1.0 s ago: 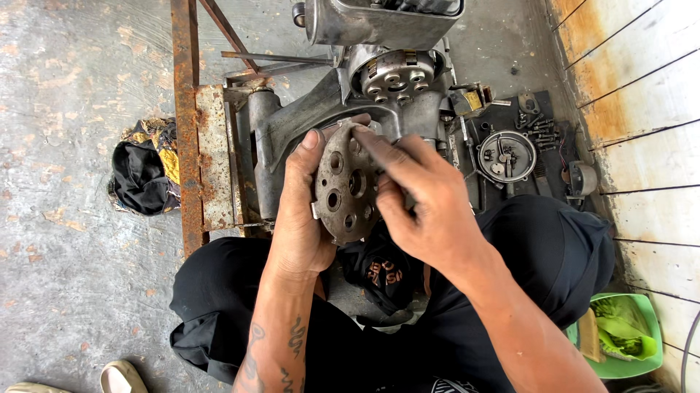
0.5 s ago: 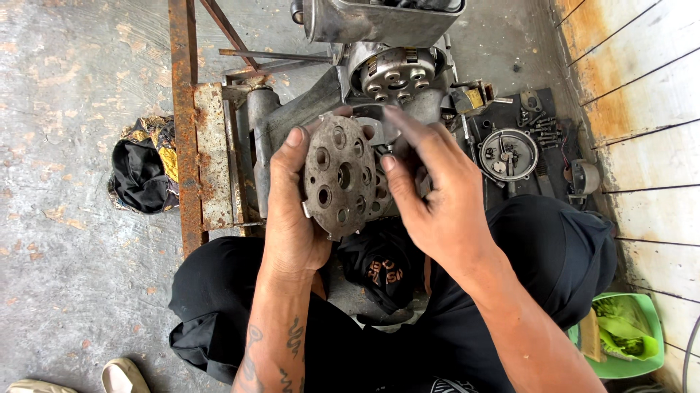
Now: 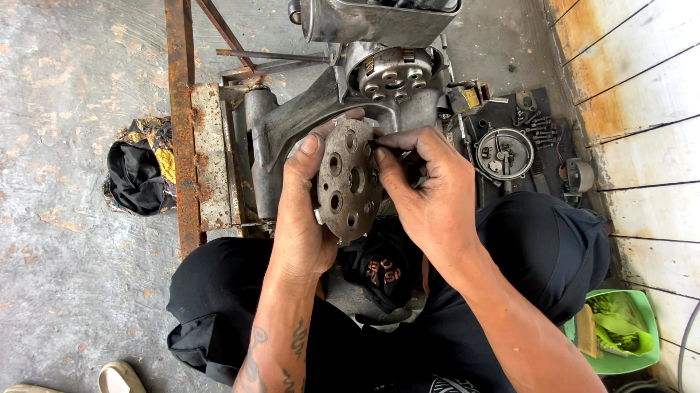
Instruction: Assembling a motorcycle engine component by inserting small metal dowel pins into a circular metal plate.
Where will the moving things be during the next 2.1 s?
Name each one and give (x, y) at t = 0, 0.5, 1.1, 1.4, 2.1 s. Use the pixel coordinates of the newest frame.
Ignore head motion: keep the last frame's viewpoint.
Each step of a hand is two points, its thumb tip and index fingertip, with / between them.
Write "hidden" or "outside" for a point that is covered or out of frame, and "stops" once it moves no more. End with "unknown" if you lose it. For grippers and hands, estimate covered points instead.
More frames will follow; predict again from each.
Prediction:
circular metal plate with holes: (349, 179) (351, 181) (331, 184) (335, 181) (342, 179)
left hand: (313, 139)/(357, 115) (320, 140)/(357, 117) (277, 138)/(337, 123) (280, 136)/(340, 120) (298, 137)/(350, 115)
right hand: (382, 151)/(381, 147) (373, 153)/(370, 148) (373, 163)/(355, 158) (373, 166)/(366, 157) (373, 153)/(368, 141)

